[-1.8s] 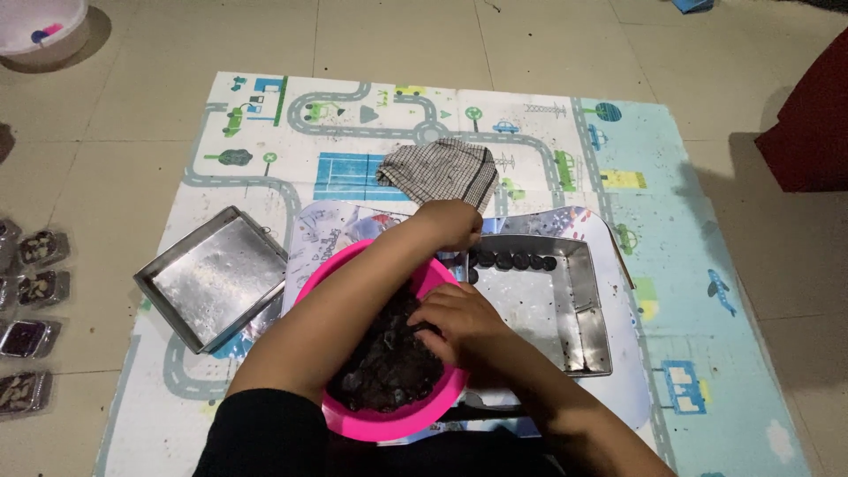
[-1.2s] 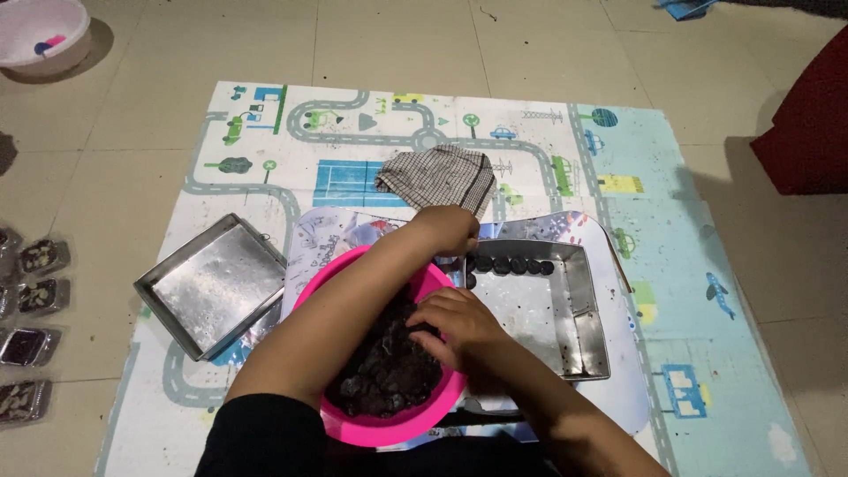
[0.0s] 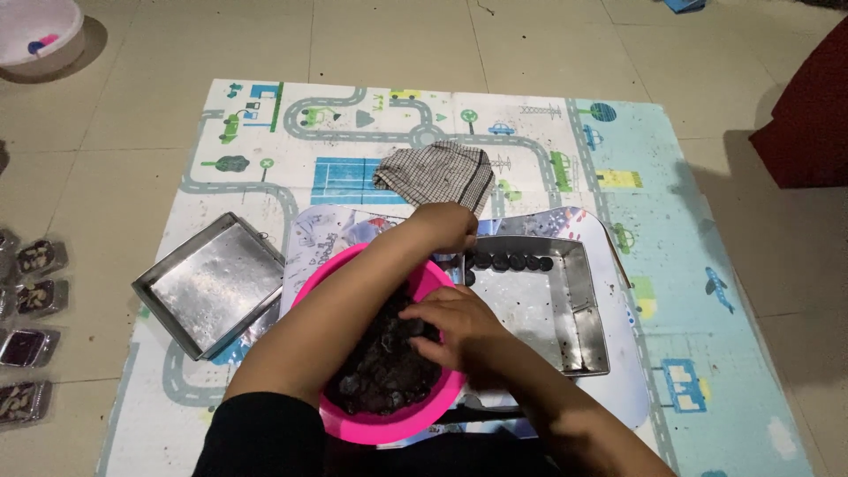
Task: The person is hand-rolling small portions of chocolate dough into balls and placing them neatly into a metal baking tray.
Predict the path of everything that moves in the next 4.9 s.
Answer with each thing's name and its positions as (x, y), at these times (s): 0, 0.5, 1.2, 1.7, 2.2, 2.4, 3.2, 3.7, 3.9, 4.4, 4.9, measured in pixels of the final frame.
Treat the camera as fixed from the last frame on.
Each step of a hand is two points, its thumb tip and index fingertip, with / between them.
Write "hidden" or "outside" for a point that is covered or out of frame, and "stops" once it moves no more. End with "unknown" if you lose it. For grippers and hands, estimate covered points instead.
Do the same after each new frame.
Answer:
small piece of chocolate dough: (412, 327) (466, 270) (492, 202) (493, 198) (487, 194) stops
left hand: (472, 240)/(472, 238) (466, 240)/(468, 237) (479, 223)/(465, 217) (488, 200)/(486, 194) (485, 195)/(478, 195) (487, 196)/(478, 198) (488, 199)/(476, 206) (488, 201)/(472, 211) stops
right hand: (413, 337)/(402, 314) (453, 287)/(453, 262) (481, 207)/(495, 191) (483, 207)/(491, 191) (485, 210)/(485, 186) stops

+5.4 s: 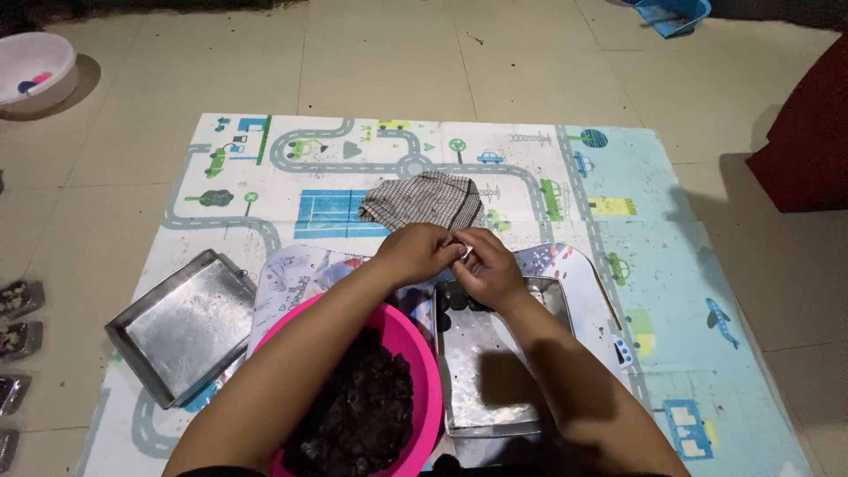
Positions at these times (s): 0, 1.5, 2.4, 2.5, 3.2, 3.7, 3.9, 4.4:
left hand: (460, 251)/(442, 260) (458, 253)/(442, 263) (453, 236)/(457, 224) (453, 236)/(458, 226) (449, 236)/(451, 233) (451, 243)/(453, 239) stops
right hand: (456, 259)/(454, 231) (452, 265)/(454, 233) (471, 244)/(466, 234) (473, 244)/(467, 236) (471, 244)/(464, 234) (466, 243)/(461, 236) stops

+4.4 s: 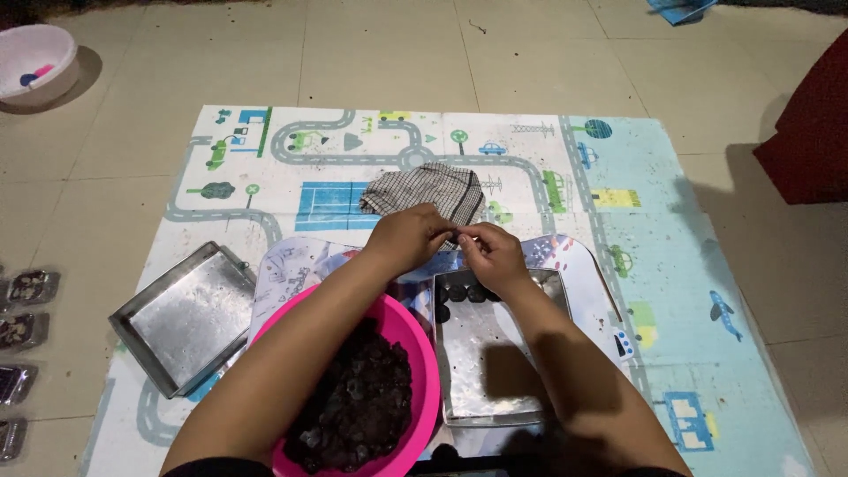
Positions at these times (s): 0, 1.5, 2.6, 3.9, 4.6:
left hand: (446, 236)/(449, 231) (450, 236)/(457, 209) (448, 236)/(456, 219) (451, 234)/(456, 218) (450, 231)/(451, 229)

